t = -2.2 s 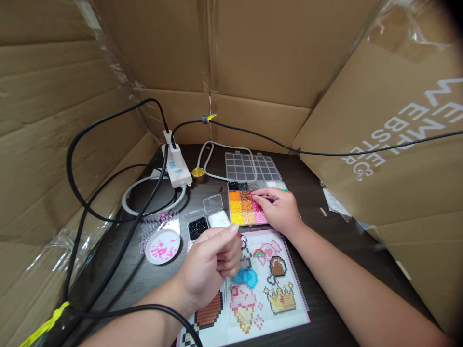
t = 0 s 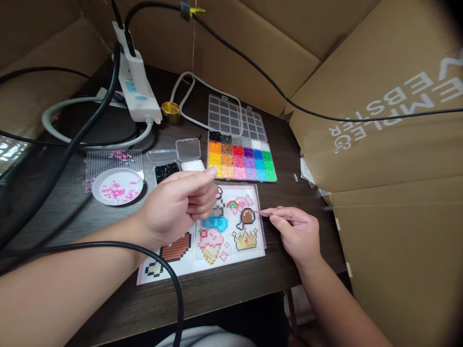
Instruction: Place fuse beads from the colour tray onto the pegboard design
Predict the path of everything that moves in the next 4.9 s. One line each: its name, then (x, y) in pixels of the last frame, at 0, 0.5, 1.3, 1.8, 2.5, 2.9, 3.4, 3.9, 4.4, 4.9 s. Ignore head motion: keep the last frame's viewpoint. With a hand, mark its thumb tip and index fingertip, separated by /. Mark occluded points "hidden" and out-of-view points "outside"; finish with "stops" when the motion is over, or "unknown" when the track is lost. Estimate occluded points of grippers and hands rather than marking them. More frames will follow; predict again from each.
pink tweezers: (281, 215) (280, 215) (280, 214) (280, 216) (281, 215) (281, 216) (281, 216) (282, 215) (282, 153) (278, 201)
right hand: (270, 216)/(270, 217) (270, 215)/(269, 216) (270, 215)/(270, 214) (270, 216)/(271, 216) (270, 216)/(271, 215) (270, 216)/(271, 214) (270, 216)/(271, 215) (273, 215)/(274, 213) (271, 153)/(270, 149) (274, 204)/(272, 204)

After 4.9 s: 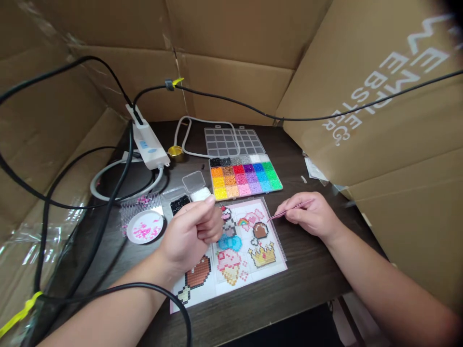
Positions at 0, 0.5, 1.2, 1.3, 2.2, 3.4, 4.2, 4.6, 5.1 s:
pink tweezers: (287, 210) (286, 214) (279, 205) (280, 193) (244, 168) (242, 170) (239, 172) stops
left hand: (217, 198)/(197, 227) (217, 196)/(198, 224) (213, 197)/(194, 226) (210, 197)/(192, 226) (211, 198)/(193, 226) (210, 195)/(192, 225) (212, 197)/(194, 226) (210, 196)/(193, 226) (217, 204)/(195, 236)
right hand: (283, 214)/(282, 214) (280, 219)/(278, 218) (278, 206)/(276, 204) (277, 194)/(273, 192) (239, 166)/(235, 166) (238, 169)/(233, 170) (234, 172)/(232, 174) stops

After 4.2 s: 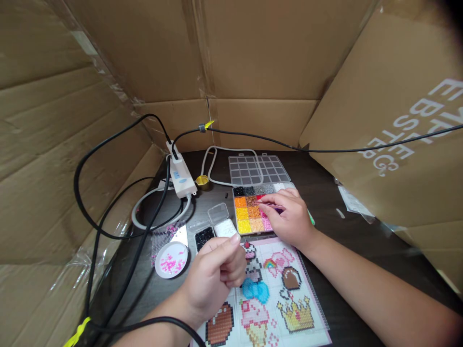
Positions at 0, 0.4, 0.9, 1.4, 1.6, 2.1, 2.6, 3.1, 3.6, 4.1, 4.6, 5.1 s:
left hand: (240, 236)/(221, 266) (239, 234)/(220, 265) (247, 247)/(223, 280) (246, 244)/(223, 276) (247, 245)/(223, 275) (247, 245)/(223, 275) (248, 245)/(225, 277) (249, 246)/(225, 278) stops

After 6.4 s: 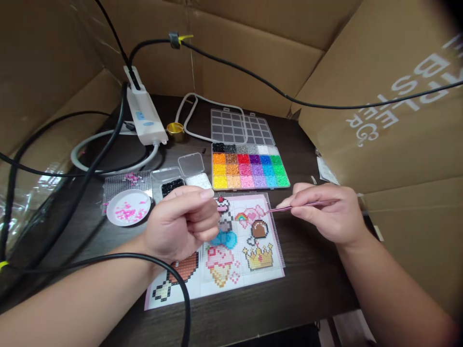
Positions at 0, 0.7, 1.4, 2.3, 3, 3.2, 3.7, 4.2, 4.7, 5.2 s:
pink tweezers: (298, 206) (292, 211) (290, 210) (289, 210) (288, 210) (289, 210) (289, 207) (259, 138) (245, 157) (246, 160)
left hand: (218, 198)/(183, 216) (210, 201)/(179, 213) (213, 198)/(180, 212) (212, 200)/(181, 213) (212, 199)/(183, 212) (215, 198)/(184, 212) (210, 200)/(182, 214) (198, 193)/(179, 217) (199, 184)/(181, 215) (190, 161)/(191, 194)
right hand: (290, 209)/(288, 210) (287, 216)/(285, 217) (283, 216)/(282, 216) (283, 216)/(281, 215) (281, 215)/(279, 214) (282, 217)/(279, 215) (286, 212)/(287, 210) (253, 138)/(251, 140) (241, 157)/(235, 157) (240, 160)/(235, 160)

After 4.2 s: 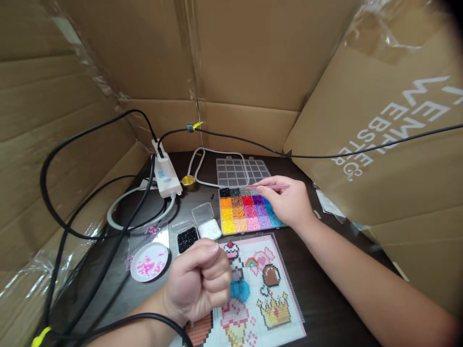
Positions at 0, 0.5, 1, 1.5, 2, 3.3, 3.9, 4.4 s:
pink tweezers: (262, 187) (252, 201) (253, 204) (252, 204) (252, 204) (252, 206) (254, 204) (306, 242)
left hand: (217, 247)/(200, 269) (217, 237)/(202, 267) (208, 217)/(210, 247) (208, 218)/(209, 249) (207, 217)/(208, 248) (208, 217)/(208, 249) (209, 219)/(209, 251) (217, 224)/(216, 255)
right hand: (256, 188)/(255, 189) (248, 202)/(244, 202) (248, 204)/(243, 204) (249, 204)/(245, 205) (249, 204)/(245, 205) (246, 205)/(242, 205) (248, 203)/(244, 204) (301, 242)/(301, 242)

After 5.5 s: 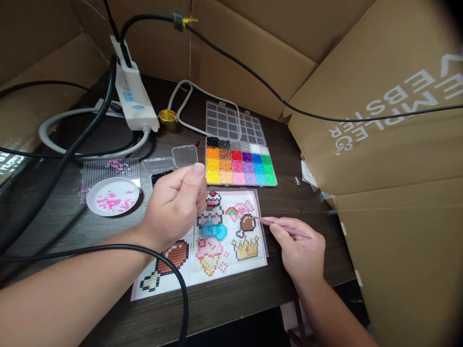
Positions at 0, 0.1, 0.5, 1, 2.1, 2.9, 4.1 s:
pink tweezers: (281, 226) (280, 226) (281, 226) (282, 226) (281, 226) (281, 226) (306, 178)
right hand: (272, 223)/(269, 222) (271, 224)/(268, 222) (271, 224)/(268, 222) (272, 224)/(270, 222) (271, 223)/(269, 223) (271, 223)/(268, 223) (296, 176)/(293, 174)

